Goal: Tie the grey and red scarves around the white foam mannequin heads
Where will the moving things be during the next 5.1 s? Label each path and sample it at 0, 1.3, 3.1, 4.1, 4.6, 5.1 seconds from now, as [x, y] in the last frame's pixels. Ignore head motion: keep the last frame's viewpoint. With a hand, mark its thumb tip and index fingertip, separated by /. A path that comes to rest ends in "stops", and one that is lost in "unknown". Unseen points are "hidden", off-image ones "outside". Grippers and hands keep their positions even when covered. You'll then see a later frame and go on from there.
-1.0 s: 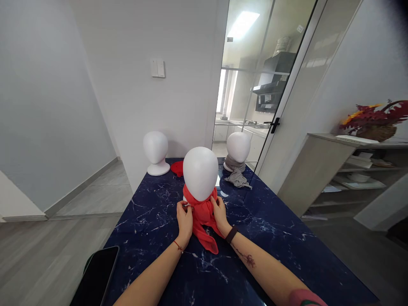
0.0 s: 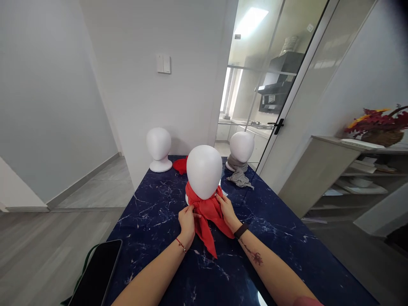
coral red scarf: [207, 217] [208, 211] [211, 226] [208, 146] [150, 211] [228, 262]
left hand: [194, 206]/[196, 208] [189, 200]/[190, 207] [195, 205]/[183, 189] [196, 207]/[189, 191] unknown
right hand: [216, 195]/[214, 193] [216, 195]/[214, 197] [206, 178]/[203, 186] [211, 140]/[210, 140] [169, 192]/[163, 188] [229, 227]/[226, 225]

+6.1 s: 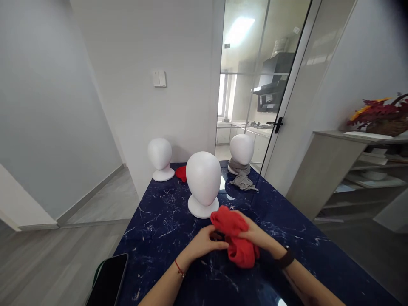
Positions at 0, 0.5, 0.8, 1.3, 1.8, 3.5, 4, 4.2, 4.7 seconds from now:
white foam mannequin head: [203, 182] [190, 177] [183, 175] [154, 175] [147, 177] stops
coral red scarf: [235, 235] [250, 216] [240, 212] [194, 194] [187, 191] stops
white foam mannequin head: [242, 152] [242, 152] [242, 152] [242, 152] [242, 152] [243, 152] [239, 176] [219, 191] [221, 199]
grey scarf: [242, 177] [242, 177] [242, 177] [242, 177] [242, 177] [238, 173] [233, 202] [221, 223] [231, 247]
right hand: [233, 235]/[227, 213] [252, 207]/[253, 202] [242, 205]/[246, 195] [194, 202]/[189, 184] [196, 202]/[191, 195] [241, 169]/[242, 168] [239, 206]/[240, 206] [225, 227]/[226, 224] [235, 235]/[234, 230]

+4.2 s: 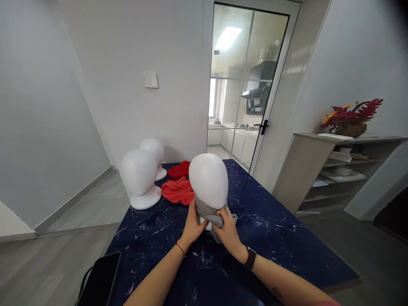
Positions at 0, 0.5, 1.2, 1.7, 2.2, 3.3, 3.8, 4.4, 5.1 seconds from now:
grey scarf: [211, 217] [220, 240] [215, 241] [226, 263] [229, 264] [222, 261] [219, 257] [210, 244] [204, 234]
left hand: [206, 218]/[197, 198] [206, 229]/[213, 223] [204, 225]/[209, 219] [205, 228]/[210, 222] [207, 231]/[210, 223] [214, 242]/[215, 239] [209, 238]/[209, 238] [203, 236]/[202, 232] [185, 227]/[184, 222]
right hand: [215, 220]/[215, 217] [224, 226]/[223, 222] [214, 245]/[224, 226] [226, 253]/[225, 261] unknown

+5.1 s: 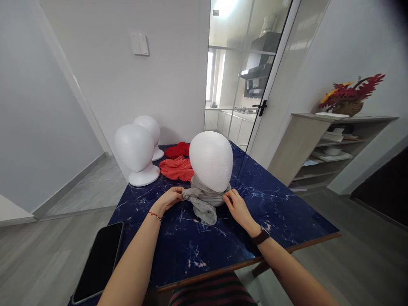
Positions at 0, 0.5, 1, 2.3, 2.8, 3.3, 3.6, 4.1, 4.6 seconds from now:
grey scarf: [205, 201] [204, 200] [203, 201] [230, 199] [190, 186] [255, 212] [244, 197] [183, 190] [254, 198]
left hand: [185, 199]/[184, 195] [186, 190]/[184, 193] [182, 189]/[186, 188] [191, 194]/[191, 186] [209, 202]/[191, 181] [209, 202]/[193, 180] [208, 202]/[192, 180] stops
right hand: [224, 195]/[224, 200] [228, 192]/[227, 197] [219, 206]/[219, 207] [244, 171]/[244, 175] [194, 110]/[192, 111] [281, 168]/[274, 167] [240, 202]/[242, 191] [204, 123]/[204, 122] [239, 162]/[236, 164]

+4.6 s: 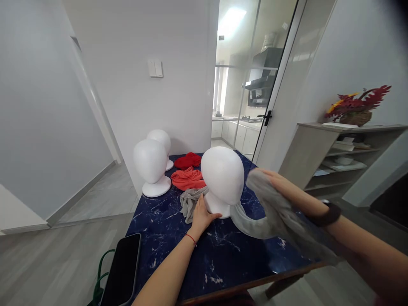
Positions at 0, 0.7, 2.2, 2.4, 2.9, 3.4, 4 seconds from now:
white foam mannequin head: [222, 180] [222, 180] [222, 181] [240, 173] [247, 170] [154, 192] [150, 192]
grey scarf: [268, 212] [192, 200] [197, 226] [204, 216] [200, 213] [209, 204] [209, 202]
left hand: [220, 215]/[203, 194] [220, 216]/[203, 194] [187, 229]/[193, 213] [195, 215]/[201, 206] [195, 219]/[192, 202] [161, 247]/[143, 233] [166, 245]/[154, 231]
right hand: [252, 177]/[249, 178] [231, 140]/[227, 139] [220, 203]/[223, 191] [229, 196]/[235, 185] [219, 198]/[227, 186] [151, 218]/[170, 195] [194, 207]/[205, 190]

